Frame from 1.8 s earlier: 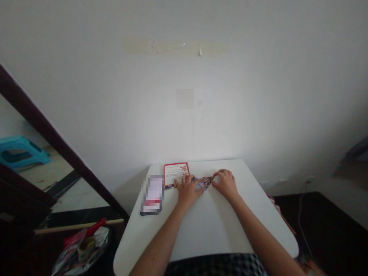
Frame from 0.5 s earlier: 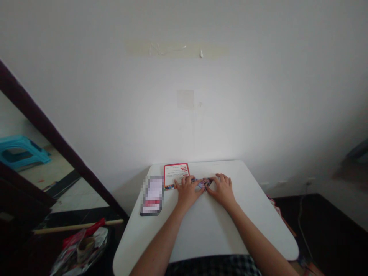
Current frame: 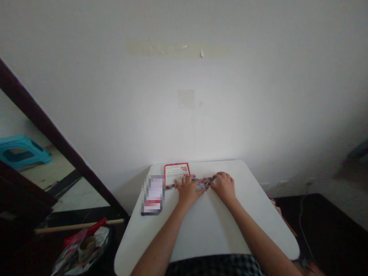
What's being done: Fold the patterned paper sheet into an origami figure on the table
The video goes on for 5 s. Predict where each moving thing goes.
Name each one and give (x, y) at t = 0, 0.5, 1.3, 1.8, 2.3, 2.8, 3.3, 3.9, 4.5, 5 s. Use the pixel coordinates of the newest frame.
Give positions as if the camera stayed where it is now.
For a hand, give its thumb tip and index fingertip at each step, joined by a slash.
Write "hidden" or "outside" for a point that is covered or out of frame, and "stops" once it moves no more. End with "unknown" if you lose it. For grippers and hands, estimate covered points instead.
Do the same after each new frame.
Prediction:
left hand: (205, 189)/(202, 181) (204, 189)/(202, 181) (203, 189)/(198, 179) (203, 190)/(200, 176) (200, 186)/(197, 169) (203, 186)/(205, 180) stops
right hand: (213, 182)/(214, 178) (216, 177)/(215, 176) (218, 175)/(217, 174) (213, 180)/(209, 174) (212, 180)/(214, 179) (208, 183)/(211, 184) (209, 183)/(207, 182) (208, 183)/(208, 180) (207, 183)/(208, 178) (209, 182)/(208, 177)

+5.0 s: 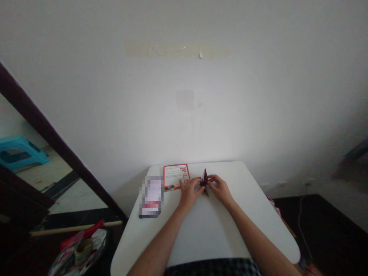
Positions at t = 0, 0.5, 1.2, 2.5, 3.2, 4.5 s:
right hand: (208, 183)/(207, 178) (212, 183)/(209, 177) (213, 184)/(207, 181) (209, 189)/(204, 186) (207, 189)/(203, 186) (207, 190)/(206, 183)

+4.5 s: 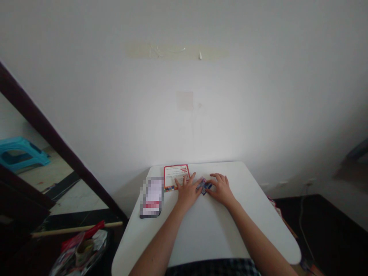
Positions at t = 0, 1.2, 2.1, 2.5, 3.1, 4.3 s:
left hand: (202, 188)/(203, 180) (203, 186)/(202, 177) (204, 186)/(202, 177) (203, 186)/(203, 177) (202, 187)/(202, 179) (195, 191)/(196, 184)
right hand: (208, 190)/(206, 184) (207, 189)/(206, 181) (209, 186)/(214, 186) (207, 188)/(203, 181) stops

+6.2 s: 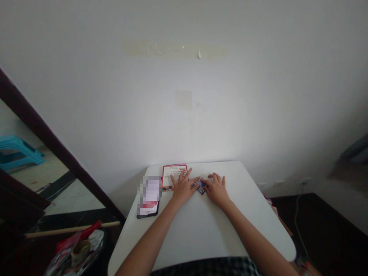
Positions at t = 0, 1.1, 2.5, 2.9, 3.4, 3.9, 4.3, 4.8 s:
left hand: (198, 186)/(200, 178) (199, 186)/(199, 178) (200, 189)/(200, 179) (201, 190)/(200, 179) (202, 193)/(201, 181) stops
right hand: (205, 187)/(202, 181) (210, 185)/(210, 186) (210, 184)/(207, 182) stops

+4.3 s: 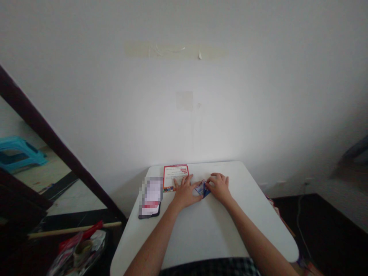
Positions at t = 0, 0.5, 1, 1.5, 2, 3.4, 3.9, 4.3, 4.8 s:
right hand: (206, 184)/(207, 184) (206, 185)/(207, 184) (207, 184)/(208, 184) (207, 182)/(208, 182) (207, 182)/(208, 182) (207, 180)/(209, 179) (213, 179)/(213, 179) stops

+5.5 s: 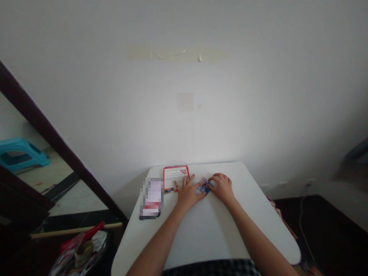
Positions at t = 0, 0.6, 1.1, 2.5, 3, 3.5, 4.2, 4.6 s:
right hand: (209, 185)/(209, 180) (208, 186)/(209, 183) (209, 189)/(209, 183) (208, 187)/(209, 183) (208, 192)/(209, 183) (208, 191)/(209, 183) (210, 185)/(211, 182) (211, 182)/(211, 181)

